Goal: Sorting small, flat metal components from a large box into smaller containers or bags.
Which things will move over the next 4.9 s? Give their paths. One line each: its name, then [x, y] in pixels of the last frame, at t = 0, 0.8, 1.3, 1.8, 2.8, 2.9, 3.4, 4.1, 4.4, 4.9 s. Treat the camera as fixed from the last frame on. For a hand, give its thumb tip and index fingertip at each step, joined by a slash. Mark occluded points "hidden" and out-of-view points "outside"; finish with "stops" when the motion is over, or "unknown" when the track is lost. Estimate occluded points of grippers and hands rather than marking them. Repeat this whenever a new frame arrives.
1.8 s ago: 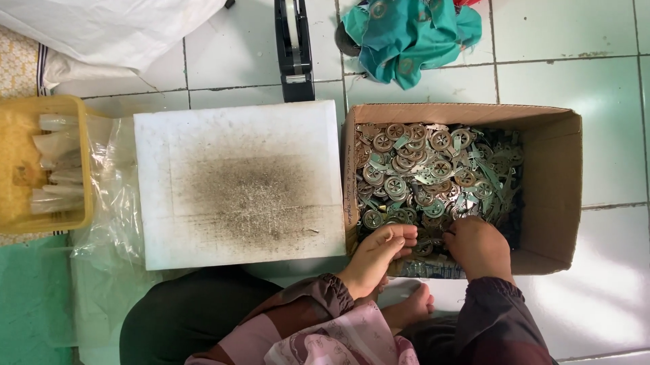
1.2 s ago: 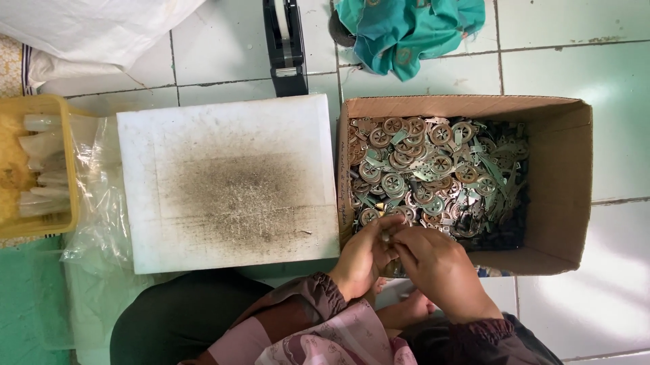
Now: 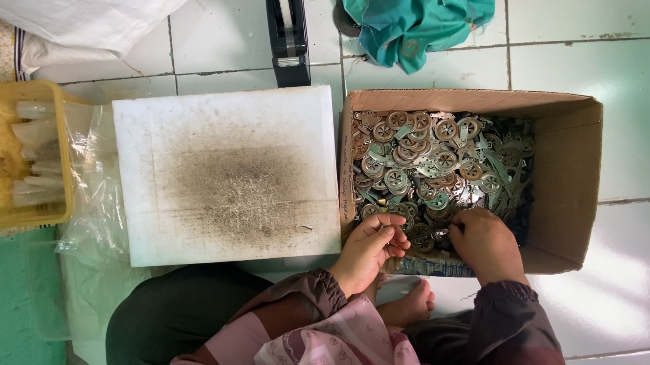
left hand: [392, 229]/[403, 219] [395, 231]/[407, 224] [389, 224]/[407, 222] [383, 221]/[404, 221] [386, 222]/[405, 222] [386, 224]/[405, 226] [382, 221]/[406, 221] [378, 217]/[402, 220] stops
right hand: [454, 228]/[458, 226] [451, 233]/[456, 229] [443, 228]/[441, 218] [444, 233]/[438, 222] [453, 232]/[459, 230] [455, 233]/[460, 229] [405, 252]/[408, 232] [437, 240]/[449, 230] [445, 224]/[452, 222] [425, 230]/[410, 216]

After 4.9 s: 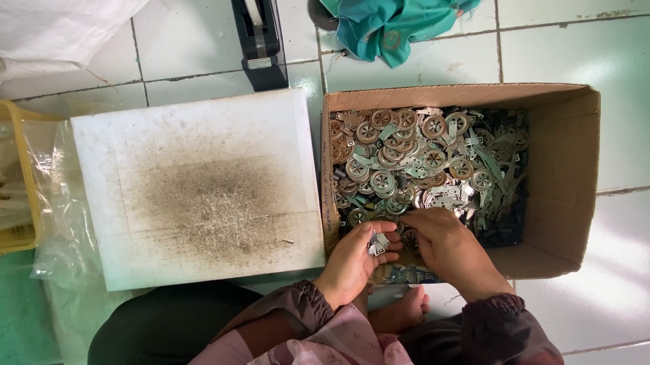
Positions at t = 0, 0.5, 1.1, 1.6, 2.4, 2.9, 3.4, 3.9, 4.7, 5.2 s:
right hand: [421, 235]/[405, 220] [452, 212]/[461, 187] [447, 229]/[447, 220] [458, 210]/[459, 193] [461, 215]/[462, 206] [386, 265]/[383, 248] [441, 216]/[443, 202] [443, 210]/[446, 198] [503, 209]/[516, 192] [433, 216]/[407, 207]

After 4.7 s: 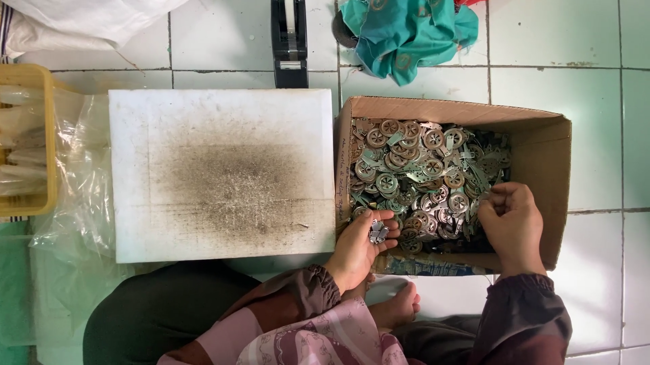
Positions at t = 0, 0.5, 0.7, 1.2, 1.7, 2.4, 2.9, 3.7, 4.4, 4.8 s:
bunch of small flat metal plates: [378, 232] [377, 230] [377, 231] [377, 232] [382, 237] [304, 210] [231, 185] stops
left hand: [370, 213]/[391, 215] [367, 210]/[387, 208] [366, 211]/[387, 209] [368, 211]/[389, 210] [377, 220]/[394, 219] [229, 185]/[246, 173] [158, 185]/[209, 161] [293, 312]/[295, 291] [366, 220]/[384, 219] [369, 213]/[384, 211]
right hand: [486, 206]/[495, 192] [428, 209]/[405, 202] [425, 211]/[407, 199] [424, 205]/[413, 201] [408, 204]/[410, 202] [258, 200]/[262, 193] [253, 219]/[244, 205] [379, 357]/[379, 329] [413, 231]/[409, 218] [414, 207]/[434, 180]

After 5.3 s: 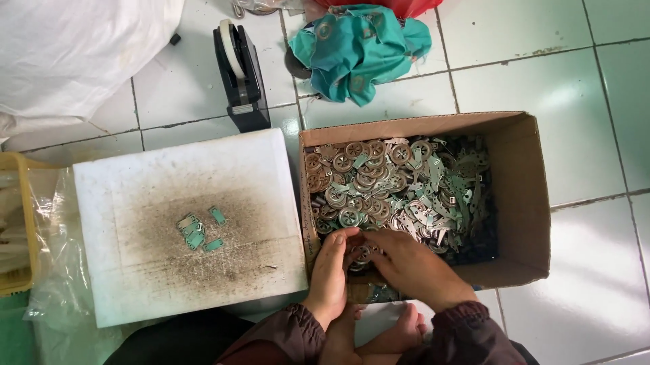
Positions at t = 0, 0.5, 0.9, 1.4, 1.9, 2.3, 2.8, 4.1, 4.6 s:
bunch of slotted silver metal strips: hidden hidden hidden [377, 253] [377, 254] [357, 260] [358, 259] [353, 262] [354, 264]
left hand: [341, 240]/[360, 232] [353, 243]/[369, 236] [357, 243]/[373, 236] [356, 243]/[373, 237] [358, 245]/[374, 240] [348, 243]/[368, 240] [350, 244]/[366, 246] stops
right hand: [377, 257]/[366, 236] [421, 230]/[425, 216] [400, 247]/[401, 249] [435, 221]/[437, 202] [425, 228]/[428, 227] [390, 244]/[383, 232] [391, 257]/[379, 239] [407, 244]/[402, 228] [407, 228]/[403, 204]

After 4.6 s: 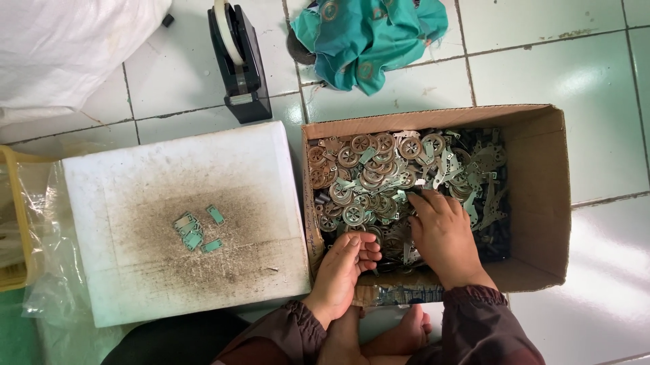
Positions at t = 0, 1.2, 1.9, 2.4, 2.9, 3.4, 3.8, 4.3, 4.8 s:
bunch of slotted silver metal strips: [359, 258] [363, 256] [369, 252] [377, 249] [376, 251] [370, 254] [362, 258] stops
left hand: [356, 240]/[373, 239] [350, 236]/[376, 235] [357, 239]/[375, 233] [369, 257]/[377, 233] [360, 245]/[379, 234] [355, 241]/[377, 236] stops
right hand: [416, 220]/[412, 194] [391, 257]/[380, 236] [465, 226]/[460, 215] [451, 223]/[457, 218] [441, 236]/[448, 228] [412, 255]/[405, 248] [436, 229]/[444, 206] [436, 233]/[449, 208] [444, 220]/[447, 217]

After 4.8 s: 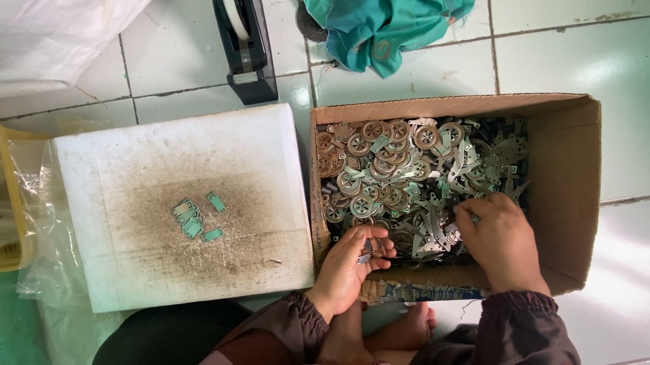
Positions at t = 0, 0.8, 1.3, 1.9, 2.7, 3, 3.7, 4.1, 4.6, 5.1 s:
right hand: [461, 211]/[463, 208] [457, 230]/[450, 220] [456, 227]/[456, 221] [387, 268]/[371, 247] [460, 239]/[460, 233] [461, 232]/[460, 230] [459, 240]/[463, 230] [458, 239]/[458, 230] [453, 237]/[441, 227] [460, 230]/[448, 221]

